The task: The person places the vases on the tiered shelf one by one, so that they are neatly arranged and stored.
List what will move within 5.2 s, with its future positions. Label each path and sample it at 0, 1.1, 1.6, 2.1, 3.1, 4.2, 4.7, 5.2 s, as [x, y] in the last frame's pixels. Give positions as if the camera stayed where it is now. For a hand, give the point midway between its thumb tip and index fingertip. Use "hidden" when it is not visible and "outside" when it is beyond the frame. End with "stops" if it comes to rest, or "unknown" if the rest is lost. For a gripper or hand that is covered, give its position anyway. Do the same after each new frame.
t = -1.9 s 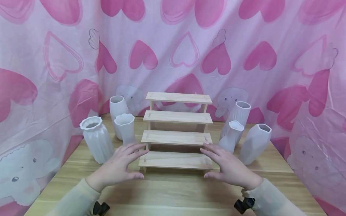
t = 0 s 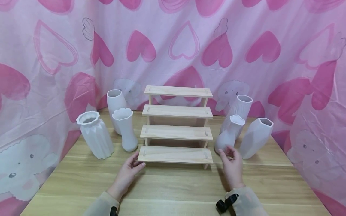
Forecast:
white faceted vase with pentagonal mouth: [256, 137] [256, 137] [256, 137] [257, 137] [257, 137] [258, 139] [261, 140] [262, 141]
right hand: [225, 149] [244, 147] [253, 147] [257, 141] [257, 140] [258, 142] [260, 144] [258, 146]

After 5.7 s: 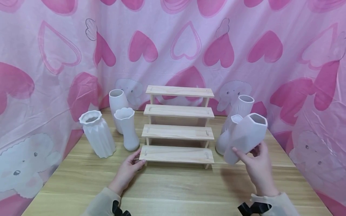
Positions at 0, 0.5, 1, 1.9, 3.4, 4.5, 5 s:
white faceted vase with pentagonal mouth: [247, 138] [219, 136] [196, 134] [173, 135] [169, 135] stops
right hand: [242, 143] [219, 138] [196, 138] [173, 139] [170, 138] [184, 144] [200, 147]

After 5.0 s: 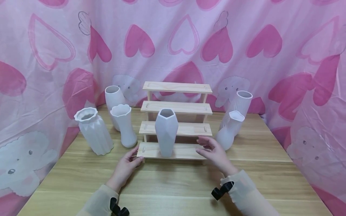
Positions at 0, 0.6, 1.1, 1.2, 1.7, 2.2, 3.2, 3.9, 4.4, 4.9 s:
left hand: [141, 152] [141, 153] [141, 153] [141, 153] [141, 152] [139, 152] [128, 139] [120, 121] [123, 118] [125, 118]
right hand: [198, 144] [210, 147] [210, 151] [210, 152] [209, 153] stops

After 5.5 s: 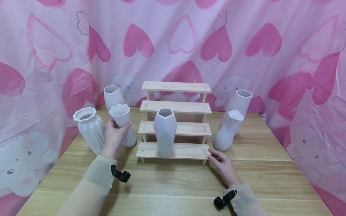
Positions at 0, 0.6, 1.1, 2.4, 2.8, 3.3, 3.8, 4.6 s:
white hourglass vase with scalloped rim: [124, 125] [124, 125] [124, 125] [125, 125] [125, 123] [126, 127] [125, 134] [143, 163]
left hand: [124, 119] [123, 118] [123, 120] [123, 118] [125, 116] [127, 118] [127, 125] [147, 159]

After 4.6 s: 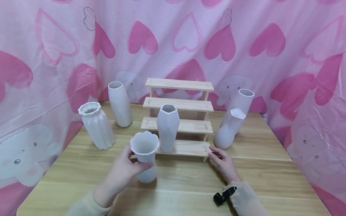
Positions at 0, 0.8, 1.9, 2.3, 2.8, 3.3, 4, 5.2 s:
white hourglass vase with scalloped rim: [145, 158] [194, 152] [198, 129] [198, 127] [195, 126] [194, 129] stops
left hand: [150, 153] [200, 150] [202, 125] [201, 121] [197, 121] [196, 144] [113, 134] [94, 123]

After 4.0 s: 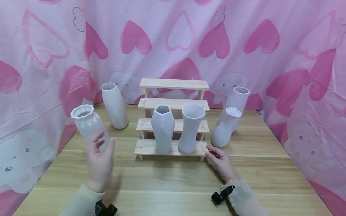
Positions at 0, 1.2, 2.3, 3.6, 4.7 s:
wide white ribbed vase with ruffled rim: [91, 127] [92, 129] [102, 119] [149, 102] [154, 102]
left hand: [108, 136] [88, 126] [100, 114] [149, 99] [153, 102]

